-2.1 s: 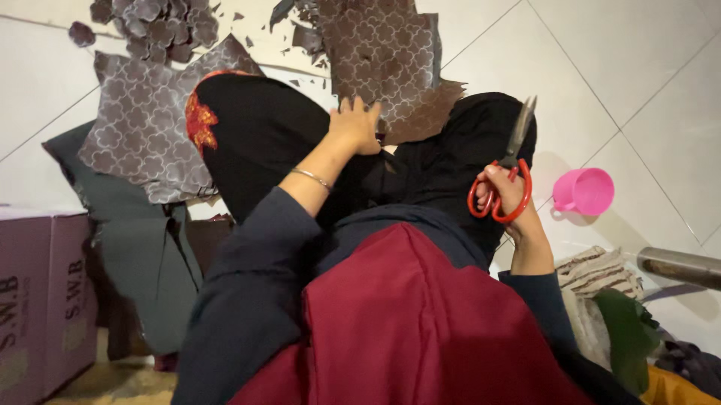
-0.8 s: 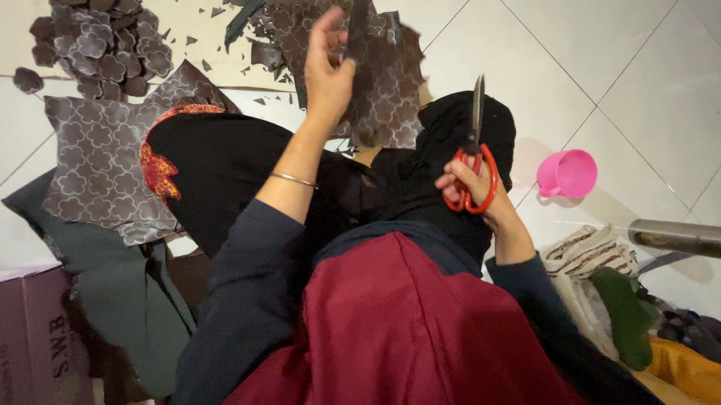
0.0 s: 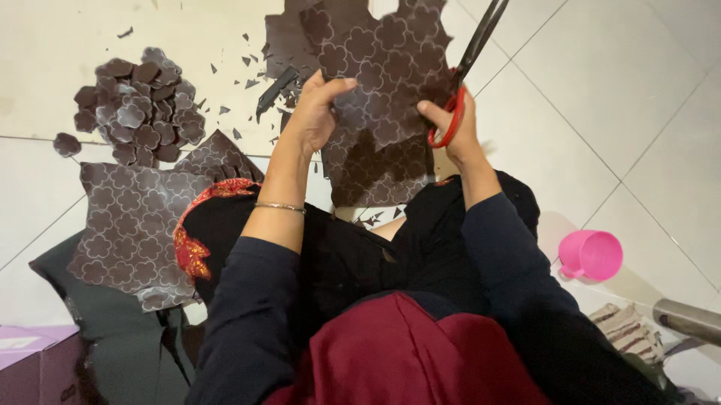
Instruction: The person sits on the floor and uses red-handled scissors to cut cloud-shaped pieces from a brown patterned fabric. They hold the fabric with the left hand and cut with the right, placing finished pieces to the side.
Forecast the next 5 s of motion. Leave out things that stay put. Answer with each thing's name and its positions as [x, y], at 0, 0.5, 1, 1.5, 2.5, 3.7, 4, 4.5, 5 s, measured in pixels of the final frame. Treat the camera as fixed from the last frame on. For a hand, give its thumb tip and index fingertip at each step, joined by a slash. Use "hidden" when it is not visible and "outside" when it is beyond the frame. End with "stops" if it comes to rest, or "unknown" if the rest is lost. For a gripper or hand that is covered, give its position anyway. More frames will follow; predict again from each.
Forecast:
red-handled scissors: [460, 81] [482, 78] [475, 81] [419, 114] [392, 140] [385, 142] stops
brown flower-patterned fabric piece: [381, 70] [415, 76] [405, 100] [342, 81] [340, 82] [341, 89] stops
left hand: [352, 82]/[352, 67] [344, 96]/[346, 118] [365, 130]/[362, 130] [343, 88]/[338, 99] [339, 83]/[328, 69] [347, 82]/[330, 76] [347, 80]/[333, 76] [350, 85]/[335, 81] [349, 87]/[334, 83]
right hand: [421, 106]/[431, 84] [455, 79]/[474, 68] [448, 93]/[457, 69] [400, 121]/[399, 128] [380, 149]/[393, 154] [373, 148]/[388, 166] [374, 148]/[387, 168] [376, 144]/[383, 164] [377, 147]/[388, 168]

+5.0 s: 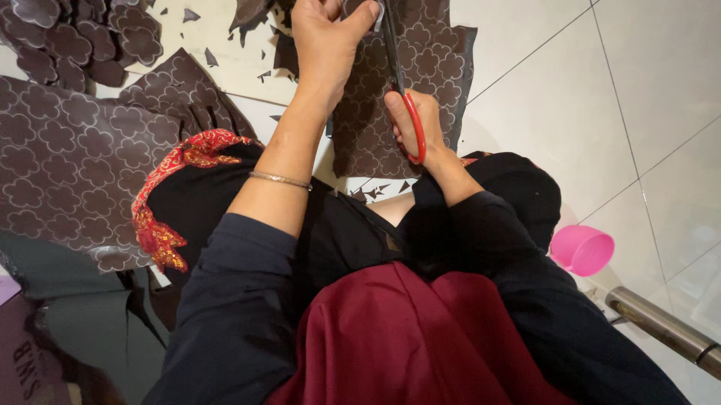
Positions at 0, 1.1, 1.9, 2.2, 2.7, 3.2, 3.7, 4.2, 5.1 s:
red-handled scissors: [401, 88] [405, 84] [410, 82] [417, 83] [419, 82] [404, 85] [402, 83] [401, 86] [424, 84]
left hand: [371, 6]/outside [364, 5]/[355, 7] [364, 5]/[354, 11] [360, 10]/[355, 8] [364, 15]/outside [373, 10]/outside [365, 2]/outside [371, 2]/outside [372, 12]/outside
right hand: [390, 94]/[396, 118] [394, 93]/[408, 117] [405, 89]/[411, 119] [410, 90]/[422, 114] [414, 97]/[423, 116] [399, 92]/[401, 117] [396, 93]/[400, 118] [394, 96]/[399, 117] [408, 100]/[422, 104]

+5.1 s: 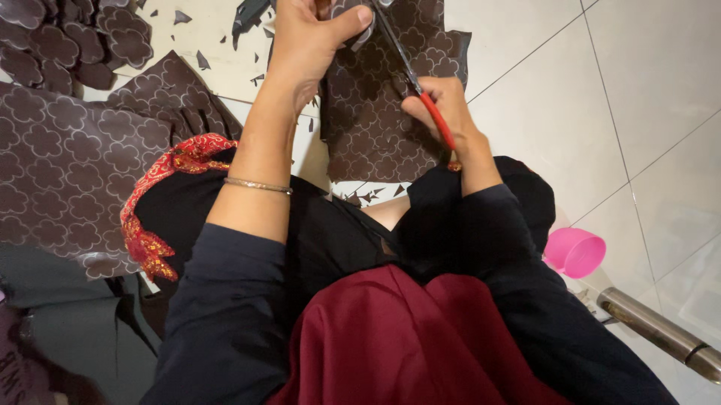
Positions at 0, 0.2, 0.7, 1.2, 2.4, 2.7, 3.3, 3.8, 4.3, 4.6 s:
red-handled scissors: [418, 88] [426, 91] [421, 90] [421, 94] [406, 96] [408, 94] [400, 95] stops
brown flower-patterned fabric piece: [358, 13] [365, 13] [370, 12] [369, 11] [374, 15] [375, 15] stops
left hand: [366, 16]/outside [363, 30]/[358, 6] [361, 33]/[364, 2] [361, 33]/[363, 3] [367, 40]/[371, 3] [368, 33]/outside [367, 37]/[370, 3] [373, 43]/[377, 5] stops
right hand: [403, 103]/[417, 108] [409, 109]/[439, 110] [410, 114]/[434, 117] [407, 114]/[438, 120] [409, 107]/[412, 132] [409, 106]/[418, 131] [399, 105]/[407, 132] [400, 105]/[399, 132] stops

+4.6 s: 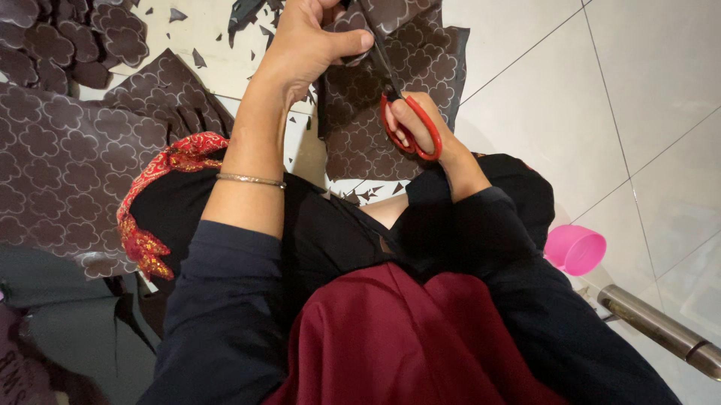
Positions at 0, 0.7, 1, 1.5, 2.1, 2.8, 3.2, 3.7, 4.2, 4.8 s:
brown flower-patterned fabric piece: [376, 16] [382, 14] [391, 20] [367, 22] [372, 36] [375, 29] stops
left hand: [371, 39]/[371, 4] [367, 43]/[373, 0] [371, 53]/[382, 12] [362, 44]/[350, 14] [358, 19]/[353, 7] [379, 45]/[376, 11] [377, 37]/[374, 14] [378, 41]/[373, 25] [381, 40]/[367, 9] [385, 45]/[374, 13]
right hand: [396, 101]/[400, 129] [413, 101]/[406, 136] [418, 100]/[408, 138] [403, 97]/[401, 122] [388, 101]/[384, 93] [397, 93]/[383, 92] [394, 91]/[381, 95] [398, 94]/[380, 96] [404, 99]/[377, 94] [413, 97]/[385, 103]

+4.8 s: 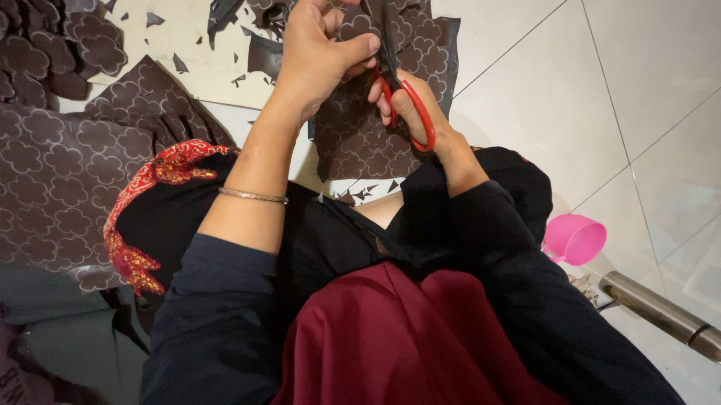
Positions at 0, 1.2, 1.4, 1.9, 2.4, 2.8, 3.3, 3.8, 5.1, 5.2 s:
left hand: [373, 39]/[360, 6] [369, 41]/[360, 6] [368, 38]/[355, 5] [366, 44]/[346, 14] [368, 42]/[345, 17] [366, 44]/[340, 20] [368, 42]/[341, 21] [362, 37]/[345, 15] [360, 24]/[354, 14] [361, 23]/[357, 11]
right hand: [404, 92]/[376, 98] [401, 93]/[390, 108] [405, 93]/[394, 108] [411, 97]/[387, 110] [419, 100]/[397, 112] [419, 100]/[403, 115] [420, 103]/[393, 115] [414, 94]/[397, 106] [400, 95]/[381, 100] [401, 95]/[381, 99]

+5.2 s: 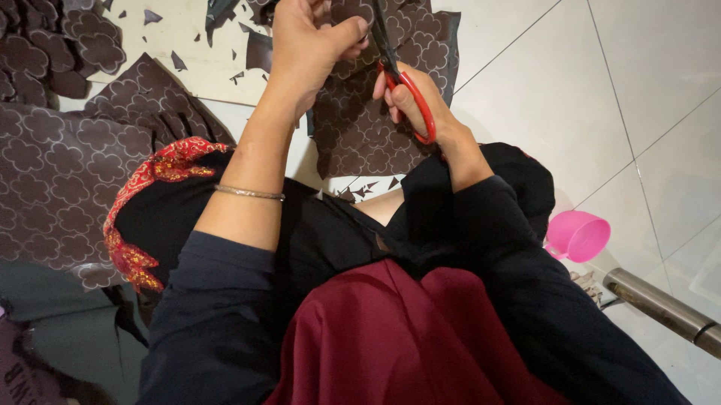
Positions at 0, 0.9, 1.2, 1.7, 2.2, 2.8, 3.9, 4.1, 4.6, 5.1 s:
brown flower-patterned fabric piece: [351, 11] [353, 10] [348, 10] [345, 9] [343, 12] [343, 13] [356, 12] [358, 12] [365, 12] [366, 10]
left hand: [361, 19]/[357, 6] [367, 17]/[362, 8] [364, 19]/[357, 20] [360, 20]/[354, 17] [355, 26]/[343, 30] [353, 29]/[328, 36] [367, 16]/[356, 15] [368, 16]/[361, 20] [375, 21]/[371, 20] [374, 17]/[367, 17]
right hand: [401, 91]/[381, 95] [407, 98]/[391, 103] [408, 94]/[401, 105] [405, 96]/[396, 102] [408, 104]/[404, 108] [406, 107]/[412, 109] [405, 88]/[388, 103] [406, 90]/[387, 102] [409, 97]/[384, 106] [406, 94]/[397, 104]

